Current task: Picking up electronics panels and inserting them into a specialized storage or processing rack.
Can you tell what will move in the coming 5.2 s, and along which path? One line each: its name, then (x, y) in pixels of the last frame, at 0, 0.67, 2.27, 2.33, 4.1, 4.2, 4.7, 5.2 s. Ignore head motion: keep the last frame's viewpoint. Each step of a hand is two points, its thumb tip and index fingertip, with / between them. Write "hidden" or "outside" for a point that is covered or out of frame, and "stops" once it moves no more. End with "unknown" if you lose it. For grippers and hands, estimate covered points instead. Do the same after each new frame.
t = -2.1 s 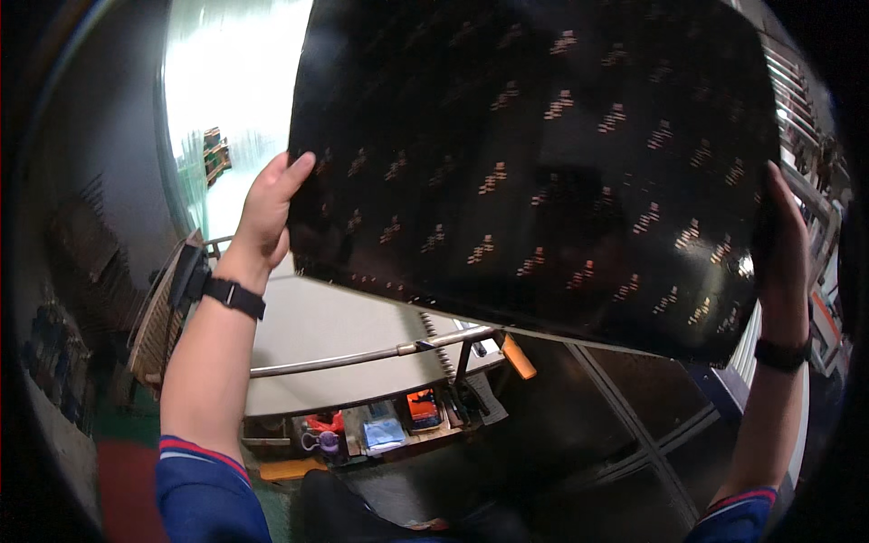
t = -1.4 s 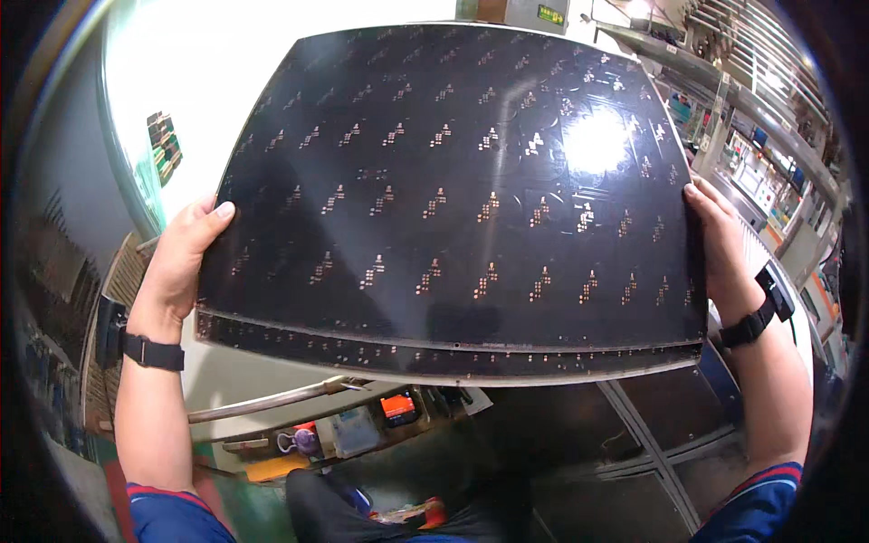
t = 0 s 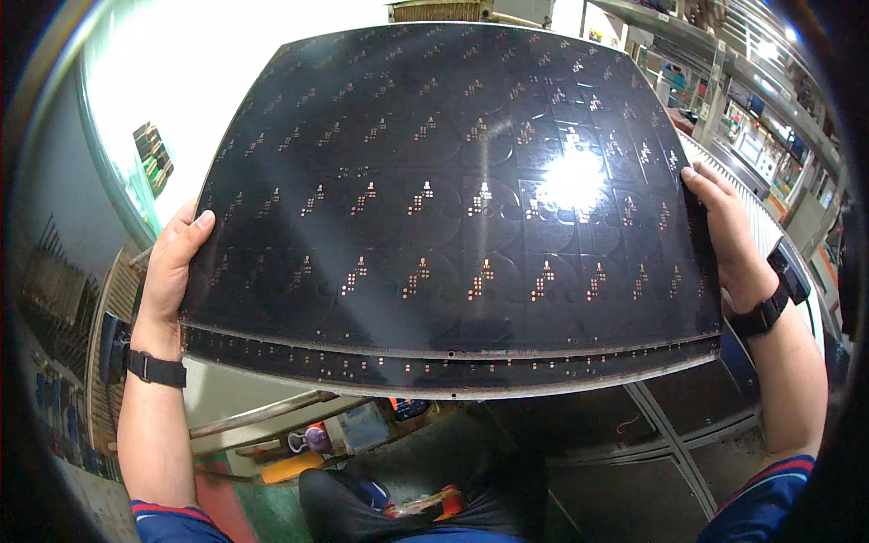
pair of black circuit board panels: (455, 190) (446, 222) (460, 223) (438, 211) (124, 161) (92, 155) (99, 151) (124, 137)
slotted metal panel rack: (265, 400) (265, 400) (265, 400) (265, 400) (265, 400) (201, 360) (232, 367) (252, 359)
left hand: (209, 211)/(233, 189) (232, 226)/(252, 229) (223, 195)/(281, 218) (209, 197)/(260, 209) unknown
right hand: (692, 168)/(677, 164) (711, 174)/(689, 158) (756, 104)/(741, 108) (731, 113)/(716, 123) (363, 345)/(348, 290) (338, 424)/(344, 375) (398, 462)/(373, 426) (387, 66)/(402, 25)

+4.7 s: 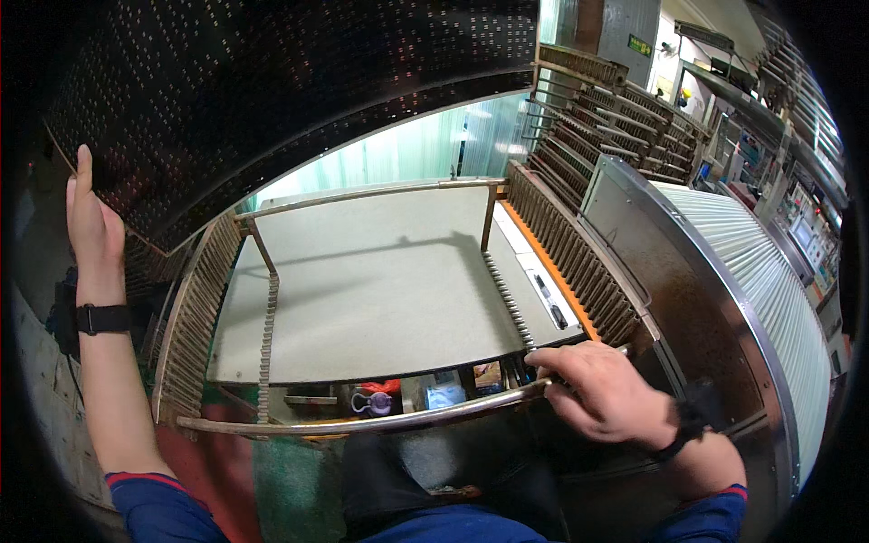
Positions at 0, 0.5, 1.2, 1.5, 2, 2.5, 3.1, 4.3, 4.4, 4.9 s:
pair of black circuit board panels: (285, 75) (380, 75) (344, 107) (351, 104) (363, 117) (358, 123) (358, 118) (348, 112) (343, 110) (326, 90)
left hand: (86, 148)/(96, 141) (138, 103)/(158, 92) (203, 133)/(208, 132) (209, 141)/(214, 138) (206, 153)/(197, 160) (205, 154)/(203, 155) (202, 159)/(211, 156) (209, 157)/(215, 154) (201, 165)/(212, 161) (183, 172)/(199, 170)
right hand: (551, 387)/(544, 355) (585, 120)/(589, 90) (518, 157)/(518, 139) (524, 161)/(521, 153) (507, 157)/(510, 165) (504, 148)/(509, 158) (501, 149)/(500, 154) (522, 144)/(521, 139) (511, 142)/(509, 139) (480, 156)/(494, 136)

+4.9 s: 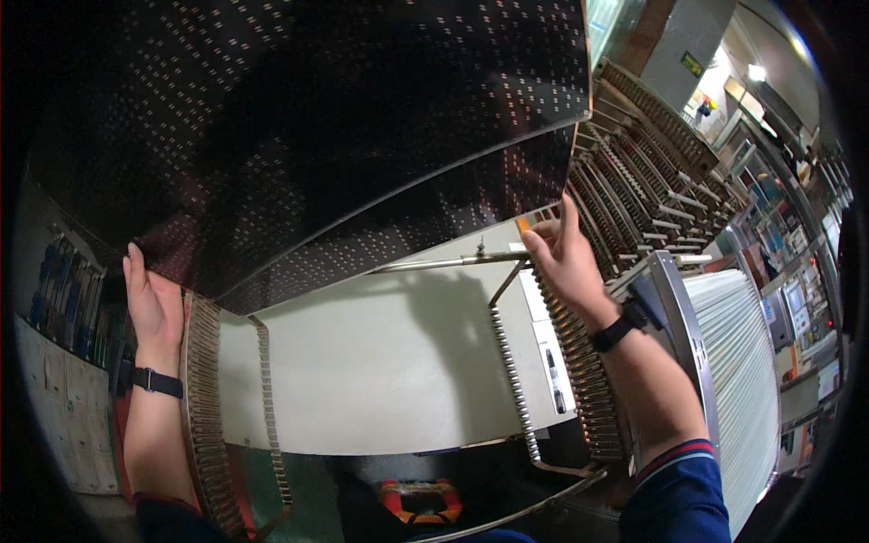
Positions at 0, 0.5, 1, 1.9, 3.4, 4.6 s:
pair of black circuit board panels: (326, 115) (290, 123) (284, 132) (355, 138) (343, 151) (336, 176)
left hand: (133, 242)/(154, 222) (132, 246)/(152, 227) (137, 240)/(147, 222) (150, 241)/(159, 222) (151, 241)/(157, 223) (140, 258)/(141, 237)
right hand: (530, 235)/(550, 202) (514, 232)/(522, 220) (483, 233)/(486, 235) (541, 513)/(536, 480) (539, 222)/(541, 230) (536, 231)/(541, 228)

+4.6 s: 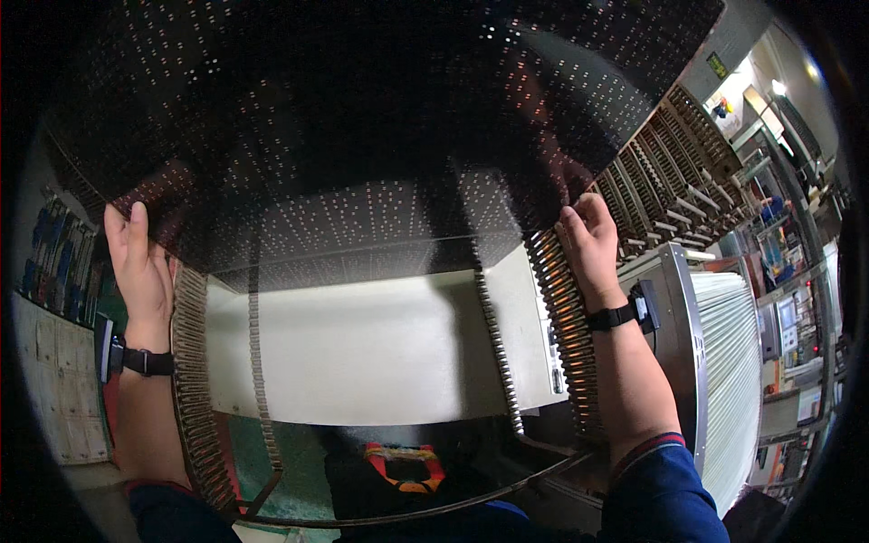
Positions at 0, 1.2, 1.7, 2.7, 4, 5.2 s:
pair of black circuit board panels: (367, 122) (377, 171) (421, 232) (325, 290) (381, 259) (409, 301)
slotted metal panel rack: (380, 373) (389, 367) (428, 378) (292, 189) (380, 185) (411, 188)
left hand: (135, 205)/(138, 181) (196, 239)/(184, 208) (150, 203)/(115, 166) (120, 209)/(129, 189) (109, 194)/(125, 176) (105, 202)/(125, 185)
right hand: (564, 208)/(570, 206) (608, 258)/(583, 260) (668, 277)/(663, 241) (629, 166)/(622, 155) (640, 158)/(622, 161) (627, 184)/(607, 182)

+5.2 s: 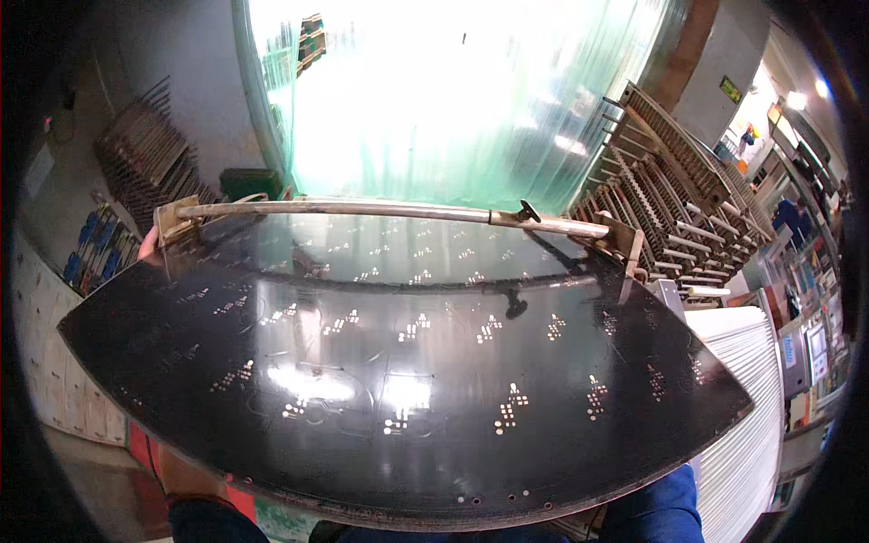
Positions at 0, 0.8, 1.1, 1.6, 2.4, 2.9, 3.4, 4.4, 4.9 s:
pair of black circuit board panels: (407, 326) (400, 154) (406, 183) stops
slotted metal panel rack: (401, 238) (396, 303) (400, 321) (394, 334) (394, 332) (393, 316) (393, 307) (380, 339) (423, 312)
pen and small utility knife: hidden hidden hidden (548, 387) (537, 401) (541, 384) (543, 374) (528, 352) (520, 361)
left hand: (169, 230)/(185, 219) (225, 205)/(216, 178) (263, 212)/(260, 180) (260, 213)/(256, 183) (253, 211)/(245, 185) (271, 220)/(262, 192) (270, 224)/(260, 195) (238, 217)/(228, 198) (401, 444)/(410, 413)
right hand: (596, 221)/(580, 221) (584, 301)/(572, 308) (569, 283)/(561, 291) (570, 364)/(556, 359) (566, 357)/(557, 359) (563, 354)/(555, 353) (565, 343)/(559, 342) (542, 348)/(539, 329) (539, 344)/(539, 327)

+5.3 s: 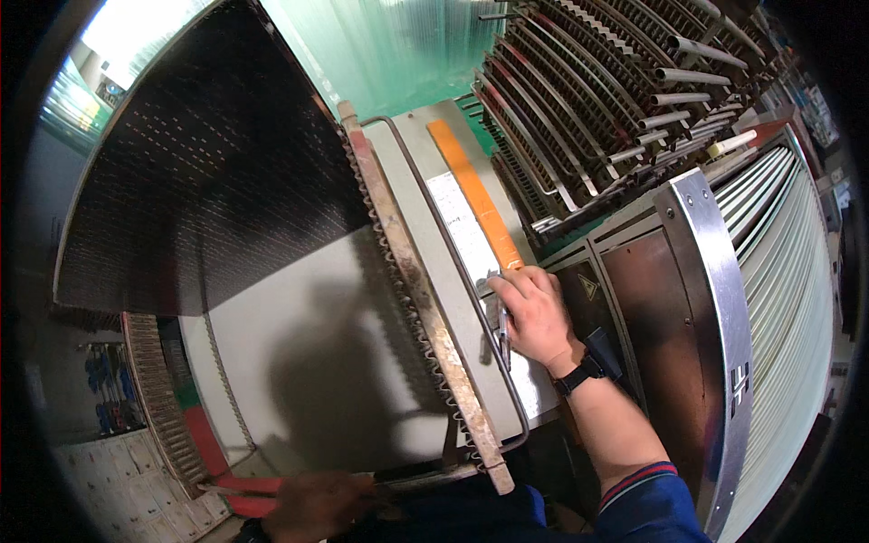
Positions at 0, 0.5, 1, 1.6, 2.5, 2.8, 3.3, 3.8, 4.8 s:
slotted metal panel rack: (312, 333) (303, 314) (305, 319) (310, 321) (309, 319) (311, 315) (313, 322) (310, 328) (310, 328)
left hand: (373, 497)/(373, 478) (346, 468)/(338, 456) (352, 478)/(352, 460) (357, 482)/(348, 451) (355, 478)/(355, 457) (358, 480)/(352, 449) (354, 481)/(349, 443) (250, 335)/(245, 274) (161, 154)/(169, 126)
right hand: (510, 310)/(494, 282) (500, 316)/(503, 280) (511, 313)/(502, 284) (511, 314)/(499, 292) (508, 313)/(495, 295) (514, 313)/(495, 296) (513, 311)/(494, 293) (510, 314)/(489, 293) (501, 286)/(518, 294)

